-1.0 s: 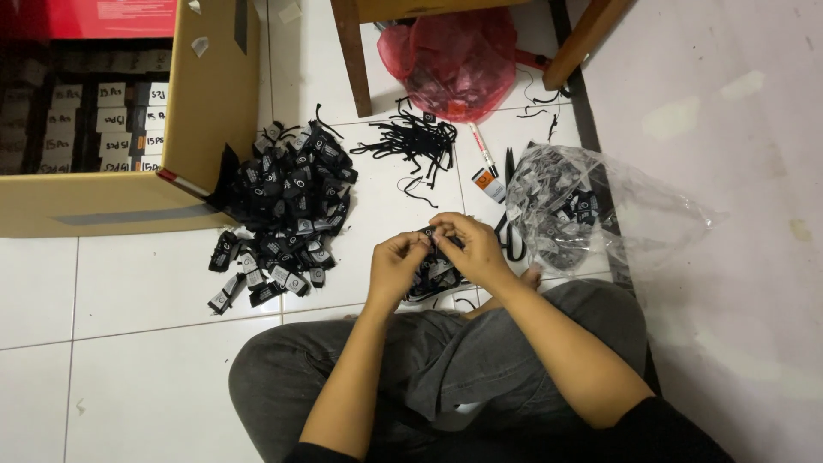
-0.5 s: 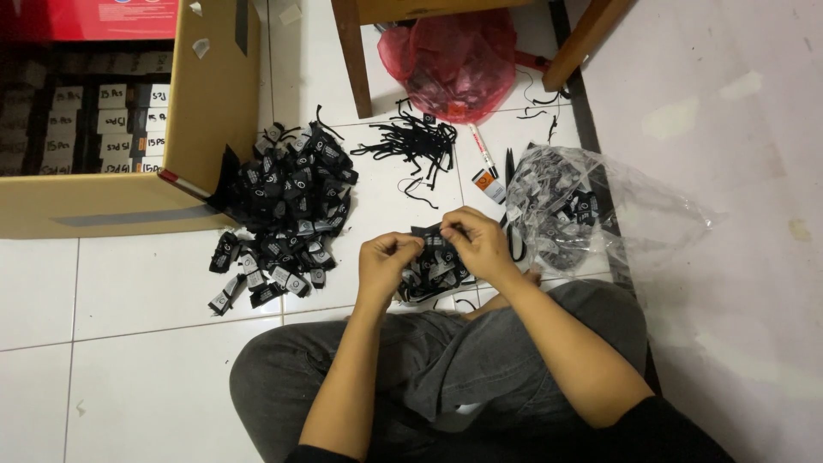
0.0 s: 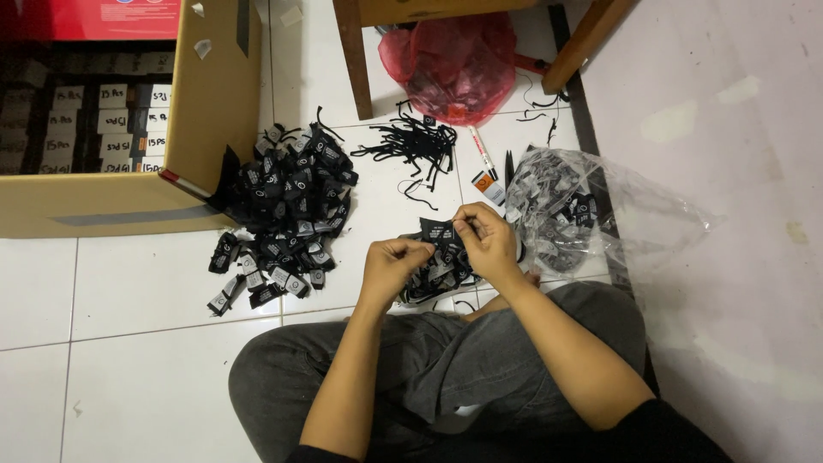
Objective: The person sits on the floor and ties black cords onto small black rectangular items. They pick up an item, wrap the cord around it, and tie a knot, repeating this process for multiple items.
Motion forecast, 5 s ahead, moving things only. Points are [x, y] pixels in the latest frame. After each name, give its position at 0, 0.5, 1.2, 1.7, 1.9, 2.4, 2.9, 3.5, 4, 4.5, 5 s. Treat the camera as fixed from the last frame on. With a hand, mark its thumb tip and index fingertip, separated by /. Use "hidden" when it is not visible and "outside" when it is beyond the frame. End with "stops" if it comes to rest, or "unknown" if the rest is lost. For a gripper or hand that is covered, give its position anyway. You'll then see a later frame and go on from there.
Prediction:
small black printed fabric tag: [437, 231] [417, 233] [429, 251] [431, 258] [432, 257] [435, 257] [432, 248] [430, 251] [436, 257] [417, 235] [423, 238]
left hand: [433, 251]/[432, 244] [412, 234]/[413, 237] [428, 247]/[427, 239] [426, 249]/[424, 247] [428, 249]/[424, 248] [431, 249]/[429, 247] [429, 240]/[424, 242] [429, 238]/[427, 242] [435, 244]/[434, 242] [420, 231]/[417, 236] [413, 234]/[412, 238]
right hand: [454, 222]/[454, 225] [438, 235]/[441, 234] [436, 240]/[435, 239] [432, 249]/[429, 249] [435, 247]/[429, 249] [436, 244]/[435, 237] [437, 238]/[431, 239] [435, 242]/[431, 235] [437, 246]/[437, 250] [430, 244]/[435, 236] [437, 238]/[432, 235]

